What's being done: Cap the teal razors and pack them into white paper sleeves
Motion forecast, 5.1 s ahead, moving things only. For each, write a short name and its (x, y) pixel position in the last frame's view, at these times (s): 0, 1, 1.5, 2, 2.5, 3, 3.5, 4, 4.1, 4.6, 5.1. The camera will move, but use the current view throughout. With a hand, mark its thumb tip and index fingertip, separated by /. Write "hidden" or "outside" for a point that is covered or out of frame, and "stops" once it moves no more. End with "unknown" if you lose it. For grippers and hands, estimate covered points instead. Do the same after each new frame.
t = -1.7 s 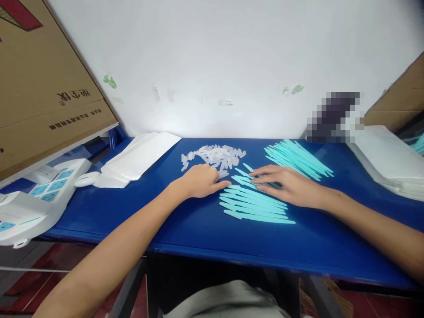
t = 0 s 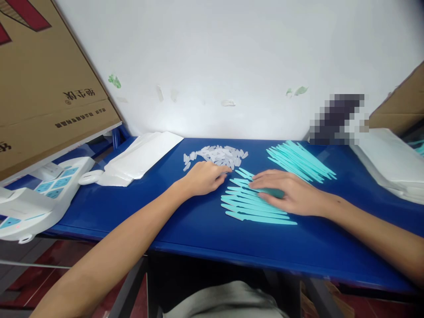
pair of teal razors: (261, 218) (261, 218) (261, 218) (261, 218) (261, 218) (256, 219) (256, 222) (257, 223) (257, 223) (262, 229) (261, 218)
left hand: (223, 175)/(229, 173) (224, 176)/(229, 174) (222, 173)/(227, 171) (212, 165)/(216, 163) (211, 165)/(214, 165) (217, 171)/(216, 170) (219, 174)/(219, 175) (219, 176)/(218, 178) (219, 177)/(219, 178) (212, 176)/(221, 180) (213, 169)/(221, 172)
right hand: (260, 193)/(247, 191) (259, 203)/(245, 198) (258, 209)/(244, 209) (265, 219)/(256, 209) (259, 221)/(259, 211) (260, 223)/(251, 221) (260, 225)/(252, 226) (258, 225)/(259, 224) (260, 227)/(260, 224) (269, 230)/(267, 230) (266, 220)/(270, 220)

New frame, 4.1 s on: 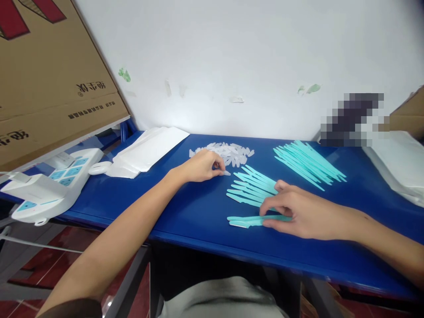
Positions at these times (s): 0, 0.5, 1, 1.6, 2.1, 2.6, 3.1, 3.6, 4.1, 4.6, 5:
pair of teal razors: (262, 220) (267, 226) (266, 215) (268, 165) (277, 170) (279, 167) (270, 176) (267, 184) (260, 197) (258, 203) (256, 201)
translucent razor caps: (226, 172) (222, 171) hidden hidden hidden hidden (222, 199) (223, 208) (223, 210) (222, 206) (221, 205)
left hand: (224, 174)/(224, 175) (217, 172)/(225, 177) (218, 166)/(226, 169) (221, 168)/(228, 173) (211, 182)/(224, 186) (212, 193)/(219, 201) (221, 198)/(231, 199) (228, 214)/(226, 211) (227, 220)/(226, 215) (227, 217)/(225, 209) (221, 203)/(229, 203)
right hand: (264, 224)/(263, 222) (273, 228)/(271, 228) (270, 218)/(274, 219) (270, 171)/(264, 167) (258, 187)/(261, 175) (273, 172)/(265, 170) (271, 176)/(259, 177) (267, 184)/(256, 183) (265, 198)/(249, 194) (267, 201)/(246, 199) (262, 201)/(250, 197)

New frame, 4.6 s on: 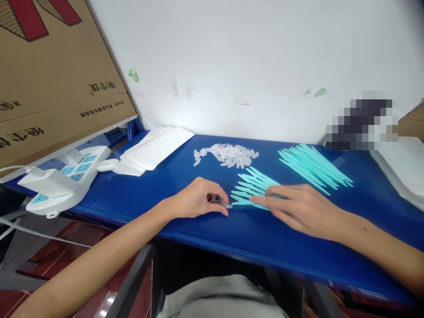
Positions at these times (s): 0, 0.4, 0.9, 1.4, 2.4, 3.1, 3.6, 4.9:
pair of teal razors: (262, 204) (261, 202) (265, 198) (265, 206) (256, 213) (252, 217) (259, 227) (259, 227)
translucent razor caps: (227, 206) (225, 205) (225, 209) (229, 207) (234, 210) (232, 210) (229, 213) (229, 213)
left hand: (231, 217)/(229, 209) (226, 203)/(233, 203) (223, 204)/(233, 209) (227, 211)/(234, 210) (232, 211)/(240, 208) (235, 215)/(242, 213) (237, 222)/(240, 210) (198, 160)/(193, 162)
right hand: (272, 203)/(250, 200) (267, 202)/(254, 198) (267, 195)/(263, 190) (265, 203)/(261, 201) (256, 212)/(249, 208) (258, 218)/(251, 216) (261, 213)/(260, 214) unknown

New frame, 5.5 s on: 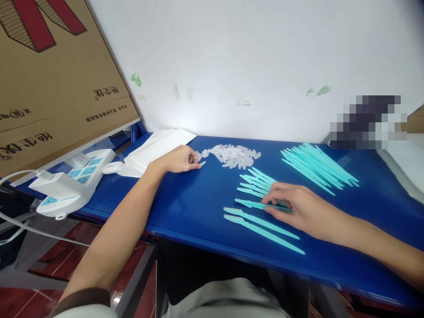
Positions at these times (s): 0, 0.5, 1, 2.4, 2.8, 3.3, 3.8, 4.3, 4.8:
pair of teal razors: (265, 207) (266, 208) (266, 209) (267, 195) stops
translucent razor cap: (202, 163) (209, 168) (206, 166) (221, 187) (217, 186) (220, 162) (220, 161) hidden hidden
left hand: (202, 169)/(194, 169) (207, 171)/(203, 171) (204, 166)/(201, 167) (223, 181)/(224, 180) (218, 191)/(215, 187) (223, 167)/(226, 164) (223, 163)/(221, 161) (215, 169)/(219, 175) (224, 177)/(221, 177)
right hand: (265, 207)/(263, 209) (267, 209)/(269, 215) (270, 211)/(265, 216) (272, 197)/(265, 197) stops

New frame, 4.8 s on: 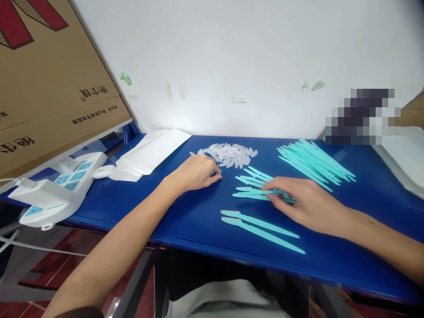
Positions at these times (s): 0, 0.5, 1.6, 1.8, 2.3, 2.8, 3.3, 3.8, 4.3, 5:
pair of teal razors: (265, 193) (266, 188) (264, 198) (264, 198) (263, 199) (262, 204) (264, 208) (266, 215) stops
translucent razor cap: (219, 177) (217, 170) (231, 195) (234, 194) (236, 193) (238, 197) (240, 200) stops
left hand: (220, 177)/(218, 177) (211, 173)/(217, 176) (230, 199)/(223, 198) (230, 197)/(222, 197) (232, 198)/(222, 198) (231, 199)/(227, 203) (245, 192)/(233, 191) (195, 150)/(193, 157) (184, 157)/(191, 153) (192, 161)/(194, 163)
right hand: (270, 195)/(263, 194) (272, 191)/(264, 190) (272, 202)/(252, 198) (274, 202)/(252, 198) (276, 204)/(252, 200) (268, 204)/(252, 200) (260, 207)/(259, 207) (264, 199)/(261, 199) (272, 200)/(267, 202) (271, 199)/(261, 200)

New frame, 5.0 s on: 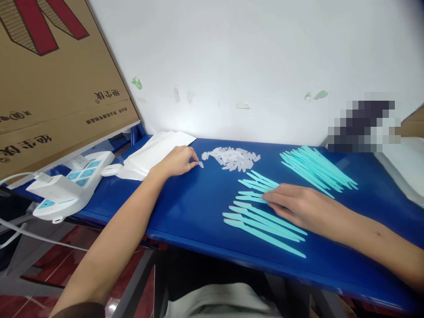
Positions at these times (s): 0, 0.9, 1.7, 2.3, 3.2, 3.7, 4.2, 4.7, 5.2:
pair of teal razors: (264, 199) (265, 200) (263, 196) (265, 196) (267, 196) (271, 198) (273, 192) stops
translucent razor cap: (201, 164) (209, 167) (209, 167) (209, 167) (214, 170) (234, 183) (242, 191) stops
left hand: (196, 163)/(198, 165) (198, 161)/(206, 161) (205, 166)/(206, 168) (206, 163)/(209, 165) (207, 168)/(214, 170) (229, 185)/(230, 186) (238, 194)/(240, 194) stops
right hand: (273, 203)/(263, 204) (272, 204)/(258, 201) (271, 203)/(258, 201) (273, 202)/(259, 200) (273, 202)/(261, 202) (278, 202)/(266, 201) (281, 196)/(264, 191) (279, 196)/(263, 192) (277, 197)/(262, 192)

